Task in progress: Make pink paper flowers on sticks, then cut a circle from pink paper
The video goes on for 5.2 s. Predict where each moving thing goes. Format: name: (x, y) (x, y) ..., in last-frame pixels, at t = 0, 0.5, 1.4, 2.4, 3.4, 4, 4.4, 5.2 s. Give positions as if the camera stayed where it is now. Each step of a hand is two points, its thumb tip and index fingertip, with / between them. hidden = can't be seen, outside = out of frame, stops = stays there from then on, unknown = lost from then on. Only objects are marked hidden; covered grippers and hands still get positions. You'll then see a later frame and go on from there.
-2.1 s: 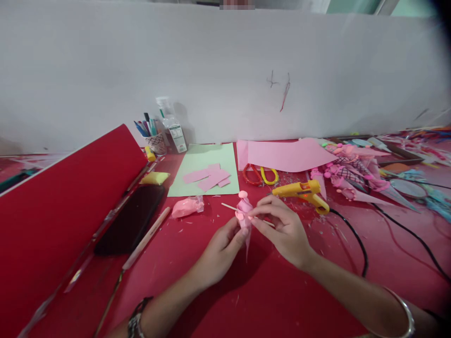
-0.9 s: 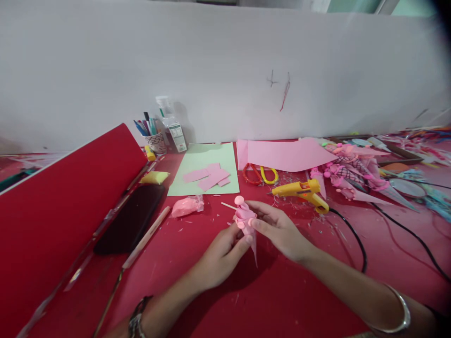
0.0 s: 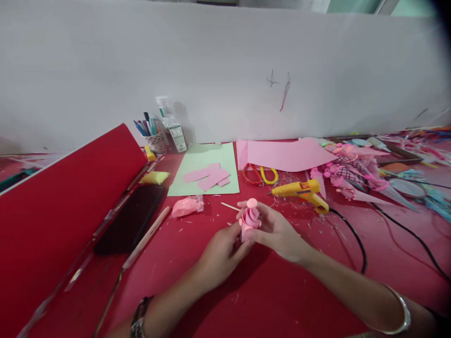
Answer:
pink paper cone flower: (249, 222) (250, 222) (250, 233) (248, 228) (253, 232) (252, 243) (243, 257) (237, 253)
left hand: (253, 238)/(253, 240) (249, 239)/(246, 244) (240, 265)/(243, 263) (251, 240)/(247, 251) (251, 245)/(254, 254) (253, 249)/(251, 252) (245, 248)/(246, 248) (240, 245)/(242, 247)
right hand: (246, 234)/(242, 208) (247, 233)/(246, 224) (261, 257)/(244, 228) (250, 238)/(245, 224) (251, 248)/(245, 233) (246, 270)/(233, 239) (240, 280)/(230, 249) (236, 270)/(227, 240)

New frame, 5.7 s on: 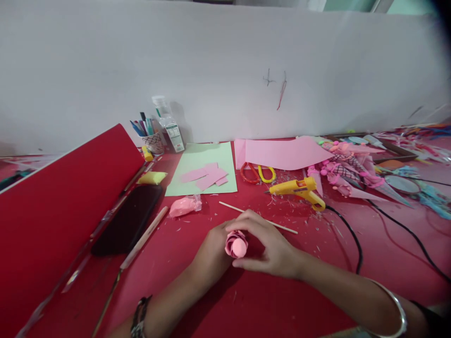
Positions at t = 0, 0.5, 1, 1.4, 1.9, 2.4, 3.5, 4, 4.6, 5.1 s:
pink paper cone flower: (237, 244) (235, 242) (235, 237) (243, 241) (246, 243) (252, 220) (247, 214) (250, 233) (246, 254) (249, 204)
right hand: (236, 269)/(226, 234) (236, 260)/(235, 228) (235, 256)/(242, 238) (237, 255)/(231, 234) (238, 252)/(230, 240) (245, 230)/(244, 220) (243, 232)/(234, 225) (242, 246)/(228, 231) (238, 251)/(230, 238) (247, 220)/(240, 231)

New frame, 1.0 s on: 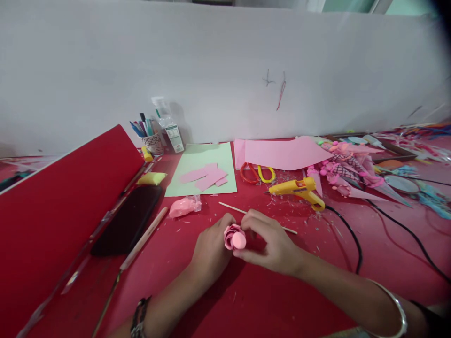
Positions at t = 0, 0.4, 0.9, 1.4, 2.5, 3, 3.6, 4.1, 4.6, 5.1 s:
pink paper cone flower: (235, 238) (243, 241) (245, 243) (252, 220) (246, 214) (249, 233) (245, 254) (249, 204) (246, 208) hidden
left hand: (233, 237)/(231, 238) (233, 238)/(233, 237) (236, 240)/(240, 237) (254, 245)/(253, 243) (249, 235)/(250, 242) (243, 236)/(250, 236) (246, 239)/(254, 227) (232, 218)/(239, 208) (224, 205)/(230, 223) (230, 210)/(233, 221)
right hand: (234, 256)/(242, 238) (236, 255)/(231, 234) (237, 252)/(229, 241) (244, 231)/(244, 220) (242, 233)/(234, 225) (241, 246)/(228, 231) (238, 251)/(230, 238) (246, 220)/(240, 231) (237, 228)/(233, 226) (312, 212)/(302, 220)

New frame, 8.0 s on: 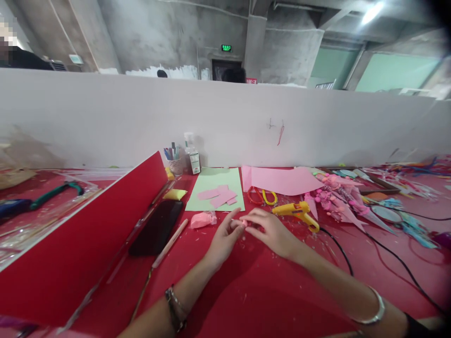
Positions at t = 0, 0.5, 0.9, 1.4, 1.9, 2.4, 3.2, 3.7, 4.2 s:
plastic bag of pink clay: (203, 220) (208, 220) (211, 220) (218, 219) stops
small piece of pink clay: (245, 223) (245, 208) (236, 212) hidden hidden hidden hidden hidden hidden
left hand: (245, 224)/(242, 209) (222, 214)/(223, 204) (219, 225)/(219, 209) (228, 225)/(225, 212) (227, 223)/(223, 208) (226, 224)/(222, 207) (225, 226)/(222, 213) (226, 226)/(222, 214) (226, 221)/(221, 204)
right hand: (248, 228)/(239, 223) (249, 208)/(241, 206) (232, 215)/(227, 206) (221, 215)/(219, 212) (220, 224)/(214, 227) (219, 224)/(215, 226) (224, 224)/(221, 227) (224, 224)/(218, 229) (254, 190)/(254, 187)

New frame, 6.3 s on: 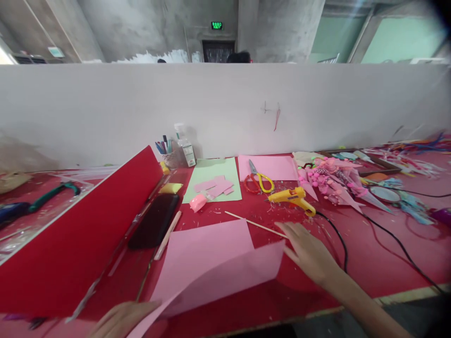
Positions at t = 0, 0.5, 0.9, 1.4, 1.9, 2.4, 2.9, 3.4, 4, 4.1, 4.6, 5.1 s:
thin wooden stick: (256, 224) (268, 223) (249, 180) (216, 187) stops
large pink paper sheet: (211, 272) (217, 275) (222, 277) (229, 280) (227, 277) (225, 282) (225, 282) (235, 272) (243, 263) (238, 265) stops
pale pink pen: (168, 236) (168, 236) (168, 236) (168, 236) (168, 236) (165, 244) (266, 323) (299, 256) (262, 245) (258, 242) (232, 234) (240, 263)
right hand: (285, 242)/(276, 228) (295, 232)/(290, 235) (273, 189)/(271, 192) (225, 187)/(224, 179) (233, 279)/(216, 261) (238, 278)/(220, 259) outside (274, 255)/(272, 252) (255, 242)/(249, 243) (251, 241)/(247, 238) (231, 226)/(235, 235) (234, 254)/(240, 261)

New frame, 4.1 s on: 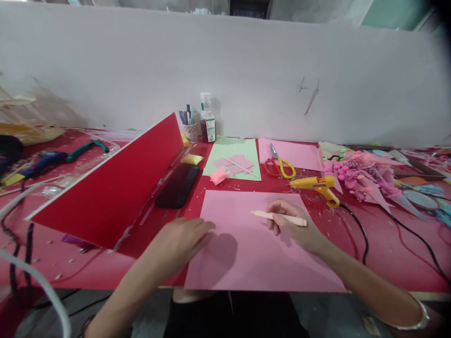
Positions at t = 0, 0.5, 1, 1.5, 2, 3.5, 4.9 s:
pale pink pen: (280, 218) (252, 208) (259, 234) (244, 218) (242, 221) (253, 199) (270, 267)
left hand: (210, 235)/(214, 229) (218, 192)/(215, 191) (220, 193)/(214, 194) (220, 193)/(215, 195) (220, 193)/(216, 195) (218, 190)/(214, 193) (220, 196)/(213, 190)
right hand: (273, 215)/(269, 213) (251, 200)/(255, 208) (252, 225)/(259, 232) (243, 215)/(243, 222) (241, 216)/(241, 224) (249, 197)/(243, 201) (270, 301)/(260, 272)

